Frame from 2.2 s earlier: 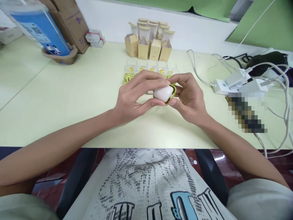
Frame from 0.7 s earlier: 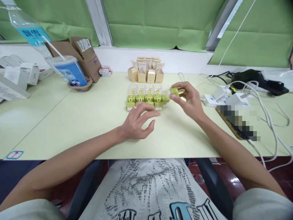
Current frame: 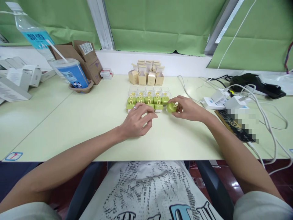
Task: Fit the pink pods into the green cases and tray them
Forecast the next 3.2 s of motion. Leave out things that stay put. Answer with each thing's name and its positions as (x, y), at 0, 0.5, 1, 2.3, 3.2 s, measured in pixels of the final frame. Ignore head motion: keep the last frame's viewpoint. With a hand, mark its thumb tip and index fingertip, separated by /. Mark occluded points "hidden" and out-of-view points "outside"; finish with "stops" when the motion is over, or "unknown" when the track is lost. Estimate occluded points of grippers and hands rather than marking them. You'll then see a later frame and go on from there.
left hand: (148, 116)/(157, 118) (149, 117)/(156, 120) (149, 117)/(156, 120) (125, 86)/(127, 86) (123, 85)/(124, 84)
right hand: (173, 113)/(167, 105) (165, 110)/(168, 105) (164, 108)/(167, 105) (169, 96)/(170, 99) (172, 99)/(177, 99)

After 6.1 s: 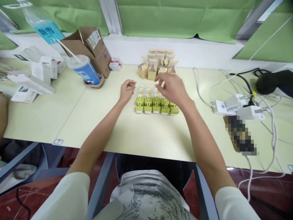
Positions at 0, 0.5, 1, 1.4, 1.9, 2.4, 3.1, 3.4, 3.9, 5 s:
green case with pink pod: (139, 109) (139, 109) (137, 110) (138, 111) (143, 80) (140, 84) (140, 85) (141, 85) (141, 87) hidden
green case with pink pod: (140, 101) (140, 101) (140, 101) (140, 101) (140, 101) (140, 101) (140, 101) (140, 101) (140, 101) (137, 94)
left hand: (135, 84)/(134, 83) (135, 90)/(139, 86) (135, 86)/(137, 81) (137, 87)/(139, 84) (138, 87)/(140, 85) (139, 83)/(139, 87) (139, 85)/(140, 86) stops
right hand: (157, 85)/(153, 83) (141, 108)/(139, 108) (143, 111)/(136, 112) (143, 107)/(139, 111) (147, 75)/(143, 76) (144, 77)/(140, 79) (147, 79)/(141, 81) (147, 79)/(142, 81) (144, 81)/(141, 83) (141, 87)/(140, 89)

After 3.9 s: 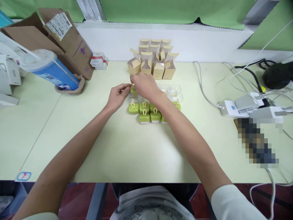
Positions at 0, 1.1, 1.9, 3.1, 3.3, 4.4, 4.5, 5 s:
green case with pink pod: (134, 108) (130, 102) (146, 87) stops
green case with pink pod: (144, 107) (144, 107) (144, 107) (144, 107) (144, 108) (154, 84) stops
left hand: (132, 87)/(133, 87) (131, 88)/(132, 89) (132, 87)/(132, 86) (133, 89)/(132, 84) (135, 93)/(132, 83) (130, 85)/(132, 84) stops
right hand: (138, 82)/(134, 84) (134, 92)/(133, 95) (150, 80)/(145, 82) (147, 87)/(144, 87) (149, 104)/(144, 105) (159, 77)/(158, 81) (158, 78)/(157, 81) (161, 77)/(156, 82)

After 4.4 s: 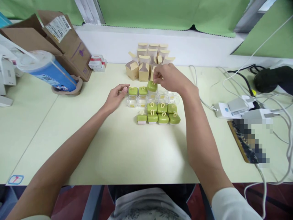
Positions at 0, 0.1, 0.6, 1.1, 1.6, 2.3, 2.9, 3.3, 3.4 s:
right hand: (156, 80)/(155, 83) (156, 80)/(154, 84) (159, 80)/(153, 85) (159, 80)/(155, 85) (156, 82)/(154, 85) (154, 90)/(149, 86) (154, 91)/(149, 89) stops

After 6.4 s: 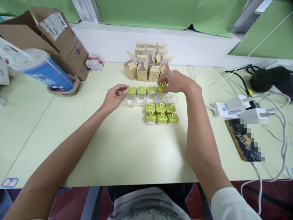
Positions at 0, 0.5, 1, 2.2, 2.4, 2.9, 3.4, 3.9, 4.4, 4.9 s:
green case with pink pod: (151, 108) (151, 108) (151, 108) (175, 83) (176, 87) (172, 88) (172, 90) stops
right hand: (165, 91)/(158, 86) (163, 90)/(157, 87) (163, 90)/(158, 86) (179, 80)/(181, 79) (180, 84)/(181, 83) (176, 84)/(177, 84) (177, 87)/(175, 87) (174, 91)/(171, 89) (170, 88)/(166, 86) (169, 88)/(161, 86)

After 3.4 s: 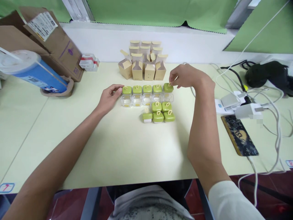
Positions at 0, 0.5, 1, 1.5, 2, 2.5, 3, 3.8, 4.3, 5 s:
green case with pink pod: (147, 117) (147, 117) (147, 117) (147, 117) (147, 117) (147, 117) (139, 109) (125, 97) (125, 100) (126, 100)
right hand: (173, 85)/(171, 85) (170, 89)/(167, 87) (166, 87)/(162, 84) (164, 87)/(157, 85) (152, 87)/(146, 88) (150, 100)/(142, 104) (148, 119)/(140, 120) (127, 99)/(121, 95) (128, 99)/(122, 94) (131, 101)/(125, 98)

